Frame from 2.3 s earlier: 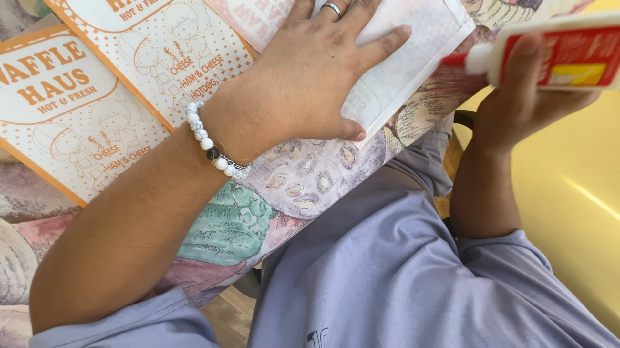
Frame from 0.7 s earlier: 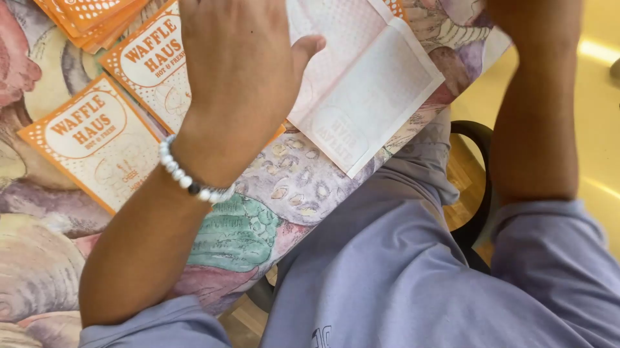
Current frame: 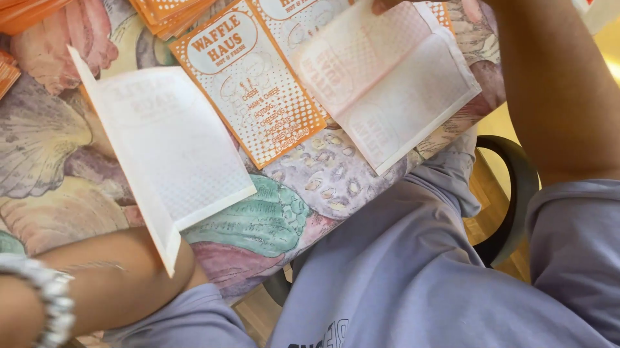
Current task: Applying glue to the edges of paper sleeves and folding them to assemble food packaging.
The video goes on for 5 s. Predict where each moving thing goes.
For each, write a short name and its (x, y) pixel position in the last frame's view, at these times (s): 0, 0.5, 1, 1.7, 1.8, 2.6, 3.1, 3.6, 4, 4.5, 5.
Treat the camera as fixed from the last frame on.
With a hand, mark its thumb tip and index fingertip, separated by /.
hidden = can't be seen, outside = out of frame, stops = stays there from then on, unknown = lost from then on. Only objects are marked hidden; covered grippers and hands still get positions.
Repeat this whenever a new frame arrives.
orange and white Waffle Haus paper sleeve: (349, 143) (310, 182) (338, 164) (371, 131) (370, 132) (387, 136) (455, 122) (459, 126) (460, 123) (465, 126) (487, 61)
left hand: (341, 65)/(300, 80) (246, 58)/(230, 67) (248, 76)/(242, 81) (358, 103)/(337, 57) (357, 108)/(339, 57) (376, 99)/(360, 85) (437, 113)/(426, 90) (428, 103)/(422, 94) (427, 99)/(422, 95) (427, 96)/(422, 105) (405, 43)/(379, 50)

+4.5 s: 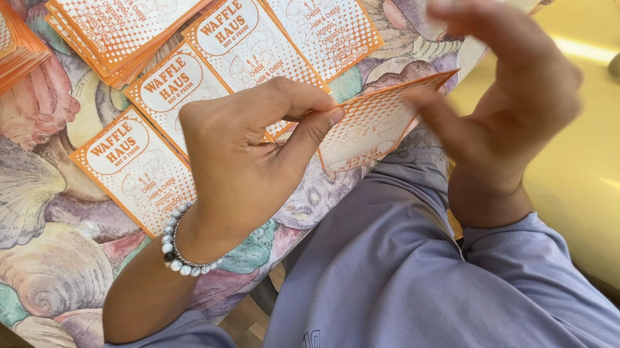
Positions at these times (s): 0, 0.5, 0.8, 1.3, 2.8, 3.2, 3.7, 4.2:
orange and white Waffle Haus paper sleeve: (373, 124) (383, 62) (374, 85) (383, 98) (387, 111) (385, 109) (385, 109) (375, 102)
left hand: (334, 102)/(330, 111) (292, 61)/(273, 70) (311, 84)/(300, 30) (320, 74)/(312, 74) (319, 78)/(316, 87) (320, 79)/(317, 85) (320, 79)/(317, 84) (312, 103)/(295, 71)
right hand: (405, 94)/(463, 10) (427, 128)/outside (424, 106)/outside (464, 67)/(547, 3) (480, 64)/(501, 54) (475, 63)/(499, 54) (474, 63)/(496, 55) (421, 47)/(433, 35)

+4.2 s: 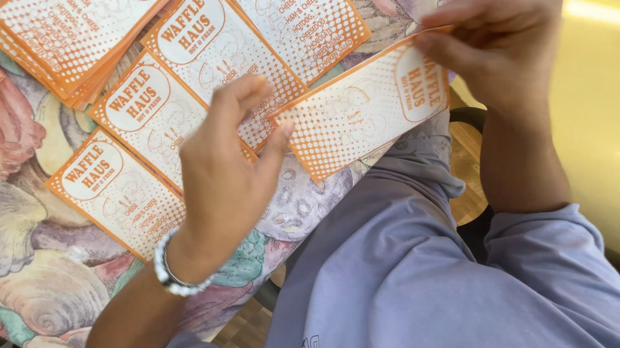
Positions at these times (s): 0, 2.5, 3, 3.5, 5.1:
white glue bottle with red label: (477, 8) (477, 8) (477, 8) outside outside
orange and white Waffle Haus paper sleeve: (363, 108) (362, 136) (374, 130) hidden outside
left hand: (289, 120)/(267, 86) (342, 228)/(359, 177) (355, 171)/(341, 139) outside (347, 44)/(360, 12)

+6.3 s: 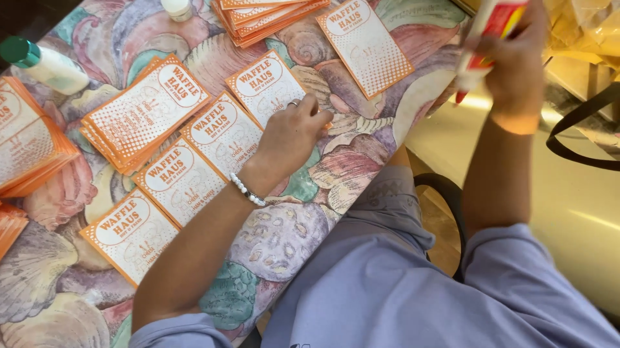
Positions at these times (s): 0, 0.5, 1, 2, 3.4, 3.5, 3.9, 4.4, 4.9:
white glue bottle with red label: (492, 34) (419, 120) (378, 151) (382, 146) (415, 146) (399, 153) (395, 139) (392, 151) (393, 152)
orange and white Waffle Haus paper sleeve: (271, 92) (281, 88) (326, 103) (314, 114) (321, 118) (316, 126) (312, 127) (306, 131) (309, 136)
left hand: (324, 128)/(322, 123) (315, 107)/(336, 95) (317, 105)/(318, 101) (316, 177)/(318, 178) (326, 193)/(328, 171) (328, 194)/(329, 173) (317, 186)/(328, 174) (310, 184)/(326, 174) (309, 185)/(325, 175)
right hand: (469, 41)/(497, 3) (401, 124)/(401, 95) (367, 144)/(359, 143) (381, 124)/(371, 122) (396, 147)/(409, 135) (380, 153)/(406, 136) (375, 139)/(404, 126) (369, 148)/(400, 137) (374, 149)/(409, 133)

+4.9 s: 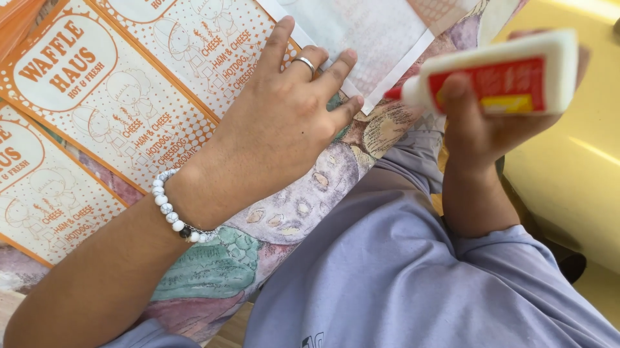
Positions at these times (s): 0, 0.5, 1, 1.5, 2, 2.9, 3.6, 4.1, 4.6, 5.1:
white glue bottle with red label: (492, 77) (487, 72) (513, 49) (543, 34) (515, 62) (514, 70) (569, 67) (520, 83) (446, 119) (454, 118)
orange and white Waffle Haus paper sleeve: (368, 34) (369, 37) (368, 38) (369, 38) (370, 37) (377, 44) (370, 41) (350, 30) (344, 42) (348, 53)
left hand: (334, 119)/(356, 102) (335, 118)/(357, 100) (337, 95)/(366, 70) (332, 100)/(350, 72) (331, 86)/(360, 52) (334, 84)/(360, 45) (356, 115)/(341, 48) (346, 103)/(366, 65) (339, 123)/(352, 63) (339, 130)/(355, 62)
right hand: (458, 67)/(537, 42) (465, 60)/(563, 42) (492, 39)/(594, 30) (523, 19)/(586, 25) (489, 50)/(577, 35) (480, 60)/(554, 48) (558, 57)/(611, 64) (479, 89)/(565, 59) (407, 112)/(471, 91) (418, 107)/(480, 92)

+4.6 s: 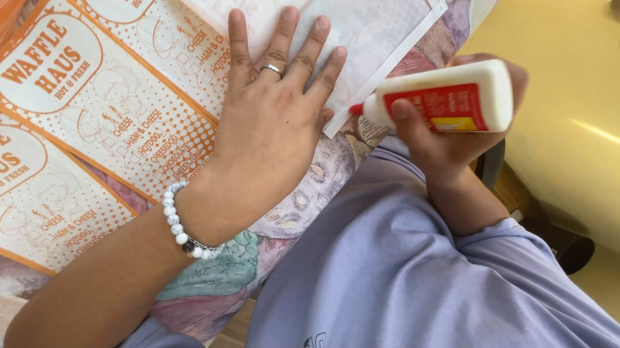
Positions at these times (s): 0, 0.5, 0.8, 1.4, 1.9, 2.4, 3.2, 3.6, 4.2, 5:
white glue bottle with red label: (441, 100) (448, 98) (415, 126) (451, 95) (497, 71) (509, 70) (524, 29) (535, 32) (536, 36) hidden
orange and white Waffle Haus paper sleeve: (334, 29) (339, 40) (342, 41) (340, 42) (344, 42) (336, 37) (335, 34) (334, 32) (333, 23) (332, 19)
left hand: (333, 111)/(344, 50) (334, 119)/(346, 49) (335, 119)/(347, 48) (333, 119)/(347, 50) (335, 120)/(349, 50) (336, 119)/(352, 48) (336, 119)/(353, 49) (337, 121)/(354, 51) (339, 120)/(354, 52) (325, 56)/outside
right hand: (401, 95)/(465, 69) (411, 90)/(473, 69) (385, 121)/(443, 93) (414, 92)/(472, 66) (466, 65)/(546, 44) (482, 59)/(570, 36) (510, 10)/(532, 21) (521, 16)/(578, 17) (516, 20)/outside unknown

